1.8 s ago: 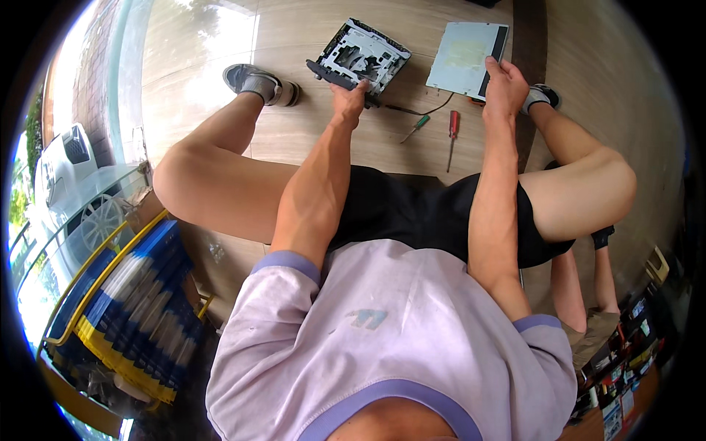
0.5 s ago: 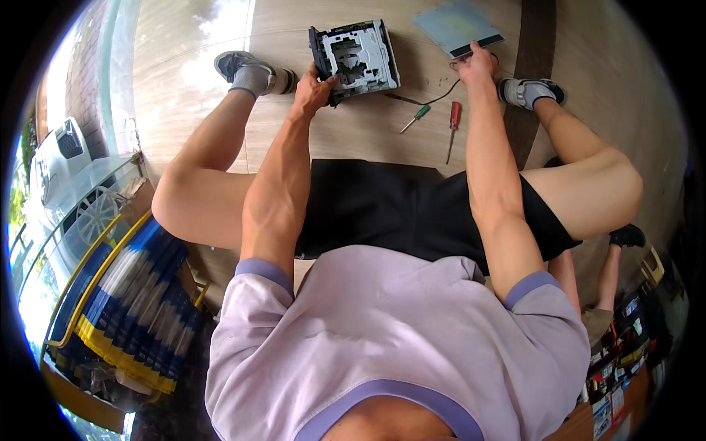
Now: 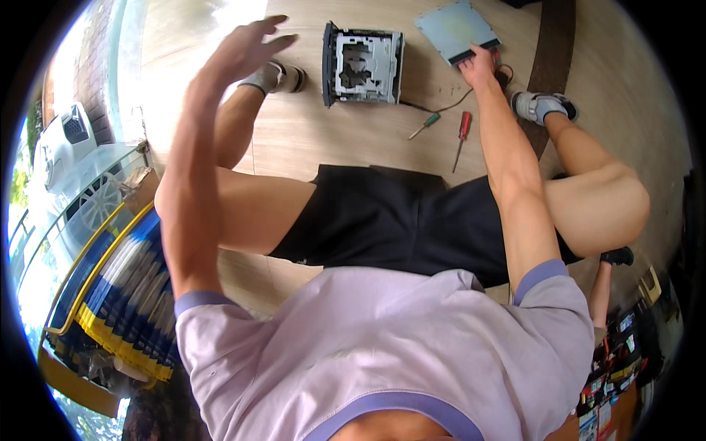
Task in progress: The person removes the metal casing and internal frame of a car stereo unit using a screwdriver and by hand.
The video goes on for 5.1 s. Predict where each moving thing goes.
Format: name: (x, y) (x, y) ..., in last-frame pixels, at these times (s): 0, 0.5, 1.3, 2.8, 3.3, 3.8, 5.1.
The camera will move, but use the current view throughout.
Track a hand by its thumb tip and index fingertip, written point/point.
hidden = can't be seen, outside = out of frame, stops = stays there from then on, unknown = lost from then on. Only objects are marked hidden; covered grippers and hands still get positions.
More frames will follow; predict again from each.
flat metal cover with black strip: (457, 32) (453, 29) (439, 31) stops
gray metal plate with large cutout: (368, 66) (368, 66) (360, 61) (359, 57) (347, 43) (490, 10) (527, 21)
left hand: (294, 41)/(285, 19) outside outside outside outside outside outside
right hand: (469, 43)/(469, 44) (452, 50)/(455, 50) (367, 91)/(362, 78) (357, 93)/(359, 84) (351, 79)/(351, 69) (478, 84)/(486, 76) (530, 47)/(516, 31)

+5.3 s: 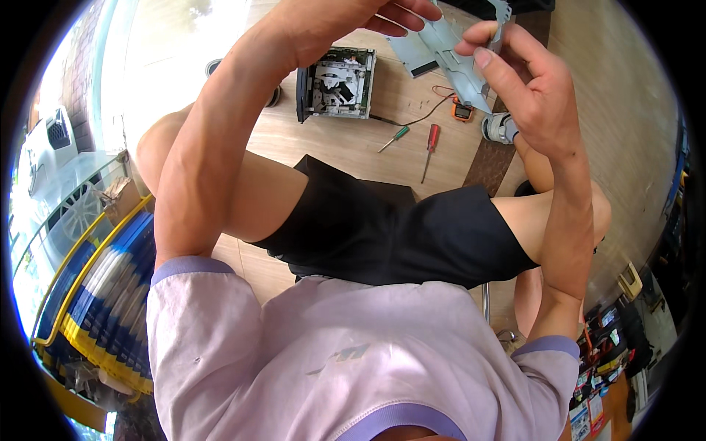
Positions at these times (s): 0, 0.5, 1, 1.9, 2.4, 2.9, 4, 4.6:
gray metal plate with large cutout: (459, 44) (454, 42) (461, 31) hidden hidden hidden hidden outside
open rectangular metal bracket frame: hidden hidden hidden hidden (351, 77) (341, 78) (344, 77) (422, 16)
right hand: (482, 58)/(467, 42) (502, 39)/(477, 21) (526, 37)/(495, 14) (441, 24)/(418, 21) (355, 68)/(356, 61) (355, 62)/(353, 59) (365, 60)/(367, 58) outside

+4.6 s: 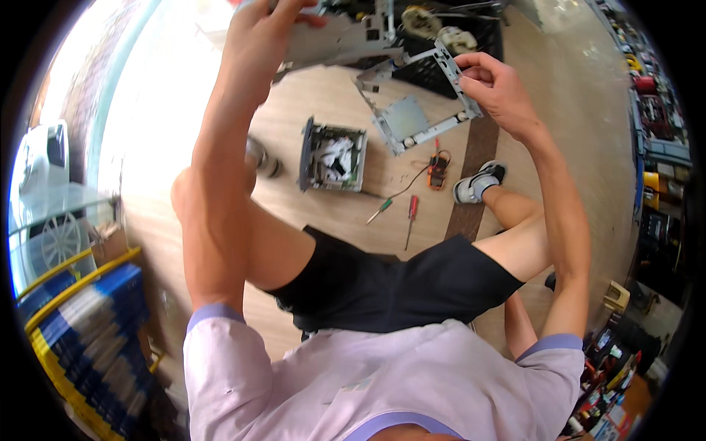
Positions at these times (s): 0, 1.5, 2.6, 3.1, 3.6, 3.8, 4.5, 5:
gray metal plate with large cutout: (336, 33) (449, 67) (470, 85) (470, 81) (467, 81) (466, 78) (458, 70) (457, 77)
open rectangular metal bracket frame: (419, 97) (505, 61) (487, 77) (492, 74) (506, 70) (507, 71) (501, 71) (508, 74)
left hand: outside/(313, 5) (438, 42)/(448, 56) (466, 59)/(477, 75) (470, 63)/(472, 78) (471, 69)/(470, 82) (467, 62)/(470, 75) (458, 53)/(460, 66) (456, 54)/(458, 70)
right hand: (459, 81)/(452, 69) (480, 89)/(501, 69) (474, 83)/(484, 68) (481, 83)/(489, 69) (498, 71)/(503, 59) (500, 73)/(505, 61) (508, 69)/(504, 63) (517, 71)/(510, 65)

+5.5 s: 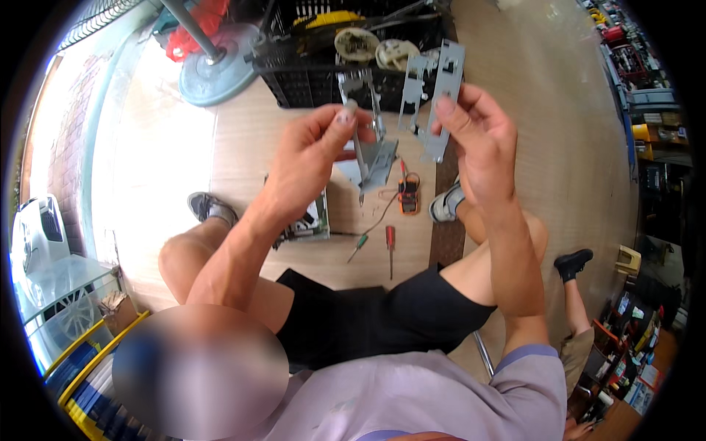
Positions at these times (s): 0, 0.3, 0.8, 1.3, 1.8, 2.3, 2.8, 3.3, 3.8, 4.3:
gray metal plate with large cutout: (367, 132) (365, 132) (367, 130) (374, 135) (376, 145) (380, 150) (381, 139) (379, 147) (378, 151) (377, 154)
open rectangular metal bracket frame: (435, 99) (440, 99) (432, 103) (414, 115) (399, 123) (397, 122) (405, 120) (398, 120) (396, 123) (393, 126)
left hand: (351, 111)/(370, 122) (344, 108)/(368, 119) (353, 112)/(371, 118) (374, 120)/(383, 116) (380, 126)/(389, 119) (382, 128)/(394, 121) (383, 122)/(396, 118) (379, 125)/(396, 124) stops
right hand: (441, 103)/(438, 90) (438, 108)/(438, 88) (427, 115)/(429, 93) (405, 134)/(412, 107) (389, 137)/(394, 114) (393, 133)/(396, 112) (398, 136)/(404, 112) (389, 148)/(401, 120) (391, 149)/(397, 122) (391, 140)/(394, 118)

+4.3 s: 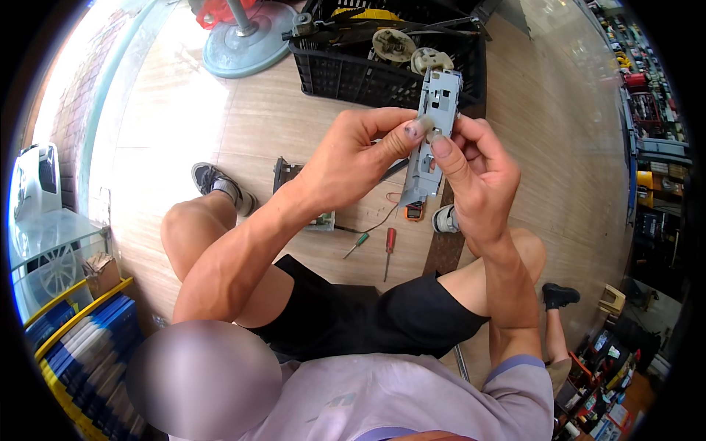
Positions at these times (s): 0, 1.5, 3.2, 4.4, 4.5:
gray metal plate with large cutout: (417, 154) (414, 148) (405, 127) (403, 132) (405, 133)
open rectangular metal bracket frame: (438, 131) (427, 140) (479, 114) (488, 121) (488, 119)
left hand: (425, 128)/(435, 128) (417, 96)/(432, 125) (396, 90)/(412, 105) (389, 91)/(404, 101) (391, 86)/(408, 104)
right hand: (435, 144)/(438, 123) (440, 112)/(428, 106) (510, 108)/(490, 94) (516, 101)/(497, 94) (514, 102)/(495, 93)

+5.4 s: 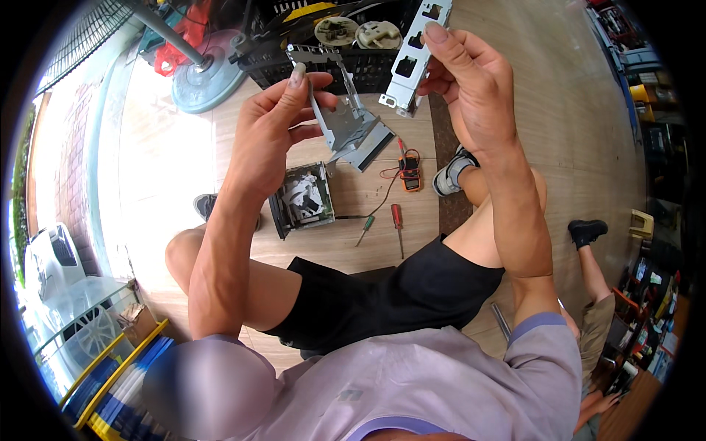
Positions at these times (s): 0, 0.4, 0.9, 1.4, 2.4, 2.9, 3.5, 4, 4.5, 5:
gray metal plate with large cutout: (336, 107) (329, 110) (320, 113) (320, 112) (334, 110) (340, 113) (336, 121) (331, 131) (309, 143) (316, 138)
open rectangular metal bracket frame: (417, 55) (434, 49) (489, 65) (480, 68) (461, 70) (465, 62) (388, 87) (356, 114) (357, 122) (362, 108)
left hand: (301, 72)/(330, 82) (288, 78)/(319, 85) (274, 95)/(307, 96) (260, 100)/(298, 103) (262, 94)/(305, 98) (267, 94)/(310, 93) (274, 96)/(314, 103) (280, 106)/(318, 113) (289, 110)/(325, 119) (295, 105)/(325, 109)
right hand: (437, 30)/(421, 44) (503, 51)/(467, 36) (564, 55)/(542, 55) (567, 64)/(544, 77) (556, 76)/(520, 88) (564, 101)/(524, 87) (430, 154)/(414, 143) (414, 145)/(412, 142) (414, 137)/(406, 140) (411, 129)/(402, 130)

